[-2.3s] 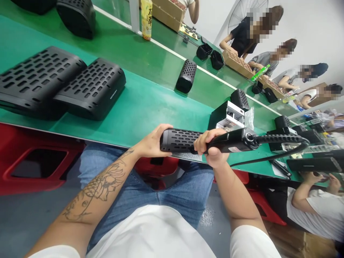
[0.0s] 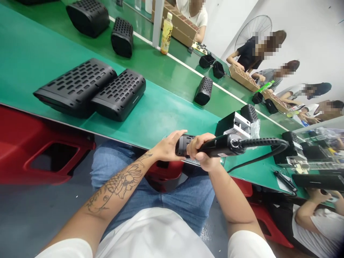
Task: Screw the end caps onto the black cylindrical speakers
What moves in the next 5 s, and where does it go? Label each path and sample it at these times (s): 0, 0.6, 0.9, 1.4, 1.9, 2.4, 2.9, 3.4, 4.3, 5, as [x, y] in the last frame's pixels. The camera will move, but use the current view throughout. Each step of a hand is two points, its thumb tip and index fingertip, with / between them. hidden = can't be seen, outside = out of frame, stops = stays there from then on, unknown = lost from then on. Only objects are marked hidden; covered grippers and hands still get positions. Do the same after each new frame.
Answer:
black electric screwdriver: [218, 147] [276, 131] [268, 135] [284, 154] [252, 159] [275, 166] [277, 187] [300, 211] [289, 192] [262, 145]
black perforated speaker: [185, 145] [199, 154] [202, 150] [198, 143] [197, 144] [198, 142] [198, 142] [198, 142] [198, 142] [192, 143]
left hand: [185, 159]/[188, 131] [190, 193]/[189, 173] [202, 171]/[223, 165] [197, 156]/[206, 134] [197, 154]/[206, 134] [200, 164]/[206, 163] [202, 164]/[201, 166] [209, 179]/[204, 185] [200, 173]/[210, 168] [175, 149]/[179, 127]
right hand: [194, 157]/[198, 147] [273, 122]/[266, 126] [262, 128]/[256, 131] [281, 157]/[266, 147] [239, 159]/[235, 153] [271, 162]/[261, 158] [276, 183]/[265, 177] [304, 219]/[281, 202] [277, 194]/[260, 179] [245, 142]/[245, 143]

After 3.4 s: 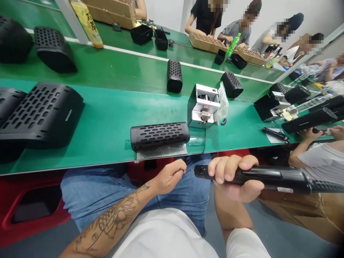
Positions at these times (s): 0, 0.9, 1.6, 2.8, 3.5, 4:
black electric screwdriver: [258, 177] [238, 162] [208, 114] [228, 95] [178, 121] [174, 123]
left hand: [182, 169]/[181, 177] [169, 167]/[178, 158] [143, 152]/[139, 127] [146, 155]/[138, 130] [150, 155]/[141, 129] [151, 156]/[142, 130]
right hand: [262, 186]/[241, 173] [222, 171]/[215, 156] [186, 119]/[197, 119] [226, 88]/[222, 94] [168, 135]/[167, 122] [152, 136]/[168, 131]

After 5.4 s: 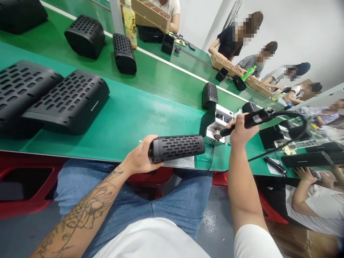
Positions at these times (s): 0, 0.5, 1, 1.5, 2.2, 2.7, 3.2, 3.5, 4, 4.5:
black electric screwdriver: [248, 121] [259, 140] [187, 143] [184, 146] [262, 123] [249, 132] [265, 137] [301, 167] [253, 160] [241, 159]
black perforated speaker: [177, 148] [178, 148] [161, 150] [160, 150] [170, 120] [185, 72] [189, 84] stops
black perforated speaker: [124, 54] [124, 54] [124, 54] [124, 54] [124, 54] [124, 54] [156, 97] [178, 127] [177, 154] [175, 151]
left hand: [161, 161]/[158, 136] [162, 161]/[159, 135] [164, 162]/[163, 136] [165, 162]/[163, 136] [158, 135]/[147, 112] [181, 88]/[170, 75] unknown
right hand: [244, 111]/[242, 117] [281, 140]/[245, 130] [175, 158]/[174, 143] [162, 166]/[169, 150] [251, 116]/[245, 118] [248, 130]/[241, 130] [268, 139]/[256, 129] [322, 183]/[286, 148] [266, 173]/[239, 148] [233, 169]/[222, 155]

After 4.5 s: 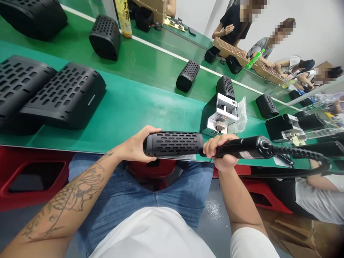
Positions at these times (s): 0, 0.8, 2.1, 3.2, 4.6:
black electric screwdriver: [239, 149] [250, 114] [214, 144] [209, 145] [190, 146]
left hand: [154, 156]/[161, 131] [157, 153]/[159, 129] [161, 157]/[161, 128] stops
right hand: [230, 159]/[220, 146] [261, 107]/[248, 110] [199, 152]/[199, 142] [191, 158]/[195, 143] [178, 167]/[174, 136]

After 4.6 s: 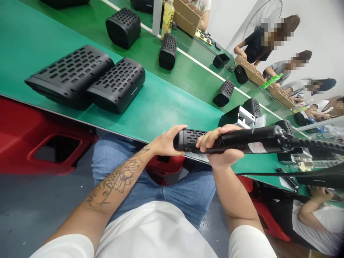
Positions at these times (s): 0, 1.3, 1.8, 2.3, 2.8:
black electric screwdriver: [245, 141] [267, 168] [274, 190] [254, 212] [250, 212]
black perforated speaker: [191, 140] [199, 141] stops
left hand: [183, 154]/[186, 127] [210, 169]/[208, 167] [196, 162]/[194, 166] [188, 158]/[180, 160] [189, 161]/[186, 164]
right hand: [238, 155]/[222, 133] [300, 192]/[262, 155] [323, 229]/[272, 178] [237, 243]/[262, 217] [226, 243]/[259, 218]

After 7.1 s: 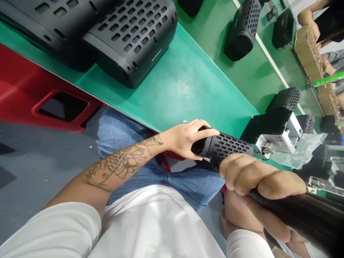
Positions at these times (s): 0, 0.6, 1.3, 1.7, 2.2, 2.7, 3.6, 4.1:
black electric screwdriver: [282, 204] outside [332, 159] outside outside outside outside outside
black perforated speaker: [223, 147] [223, 138] [223, 138] [223, 138] [223, 138] [223, 138] [225, 137] [220, 134]
black perforated speaker: [243, 29] [243, 29] [243, 29] [250, 31] [218, 46] [195, 65] [225, 91] [225, 91]
left hand: [201, 155]/[219, 134] [198, 195]/[220, 195] [237, 129]/[234, 112] [263, 62]/[243, 44] [209, 71]/[206, 26] [178, 101]/[180, 60] [206, 148]/[213, 117] [195, 149]/[211, 113]
right hand: outside/[258, 197] outside [340, 153]/[312, 149] outside/[329, 162] outside outside/[327, 168] [331, 181]/[296, 151] [334, 197]/[299, 168]

